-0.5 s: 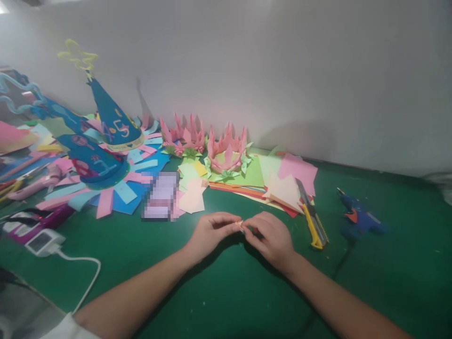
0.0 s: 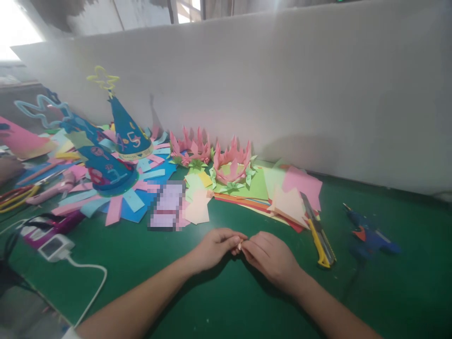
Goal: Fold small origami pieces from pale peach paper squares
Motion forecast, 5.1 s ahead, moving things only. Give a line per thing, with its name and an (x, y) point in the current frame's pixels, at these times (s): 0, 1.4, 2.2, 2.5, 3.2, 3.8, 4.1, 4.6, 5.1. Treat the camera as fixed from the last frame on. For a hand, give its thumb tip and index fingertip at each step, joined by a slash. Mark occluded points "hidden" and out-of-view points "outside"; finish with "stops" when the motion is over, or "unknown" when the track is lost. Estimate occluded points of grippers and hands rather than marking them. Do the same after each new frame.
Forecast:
small folded peach origami piece: (240, 245) (228, 244) (227, 218) (223, 194) (215, 199) stops
pale peach paper square: (289, 206) (289, 206) (289, 206) (289, 206) (289, 206) (289, 206) (285, 202) (222, 215) (230, 234)
left hand: (244, 238)/(248, 243) (234, 235)/(228, 245) (221, 209)/(230, 213) (221, 208)/(224, 218) (234, 221)/(233, 232) (242, 222)/(239, 232) (250, 234)/(247, 237) (226, 211)/(235, 206) (228, 223)/(231, 220)
right hand: (244, 248)/(244, 253) (233, 243)/(236, 249) (231, 218)/(231, 220) (226, 193)/(227, 198) (249, 192)/(247, 190) (279, 213)/(275, 209) (283, 213)/(276, 211) (233, 229)/(234, 236) (250, 224)/(249, 220)

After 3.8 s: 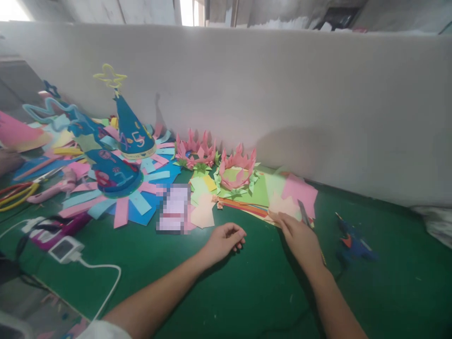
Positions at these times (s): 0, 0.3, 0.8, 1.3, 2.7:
pale peach paper square: (287, 210) (285, 210) (230, 224) (236, 240) (235, 242)
left hand: (248, 231)/(244, 238) (254, 241)/(250, 242) (234, 221)/(241, 213) (235, 231)/(236, 226) (238, 236)/(237, 244)
right hand: (280, 220)/(274, 215) (282, 220)/(276, 217) (240, 238)/(240, 243) (254, 232)/(253, 227) (238, 239)/(241, 244)

